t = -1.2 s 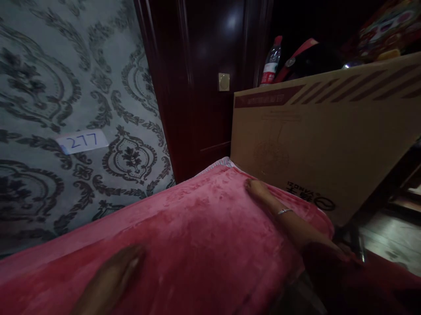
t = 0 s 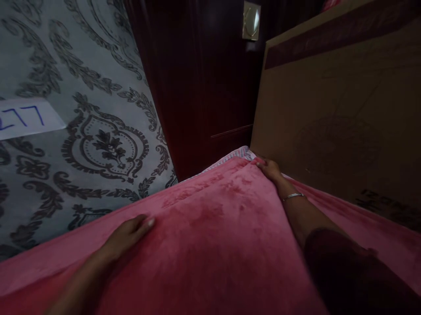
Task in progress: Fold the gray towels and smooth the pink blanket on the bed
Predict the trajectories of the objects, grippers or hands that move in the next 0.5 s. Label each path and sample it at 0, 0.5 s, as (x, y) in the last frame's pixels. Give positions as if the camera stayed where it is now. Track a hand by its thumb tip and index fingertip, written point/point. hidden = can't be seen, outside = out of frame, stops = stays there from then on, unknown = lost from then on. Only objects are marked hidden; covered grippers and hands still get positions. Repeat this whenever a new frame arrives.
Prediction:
left hand: (154, 217)/(150, 222) (170, 209)/(168, 209)

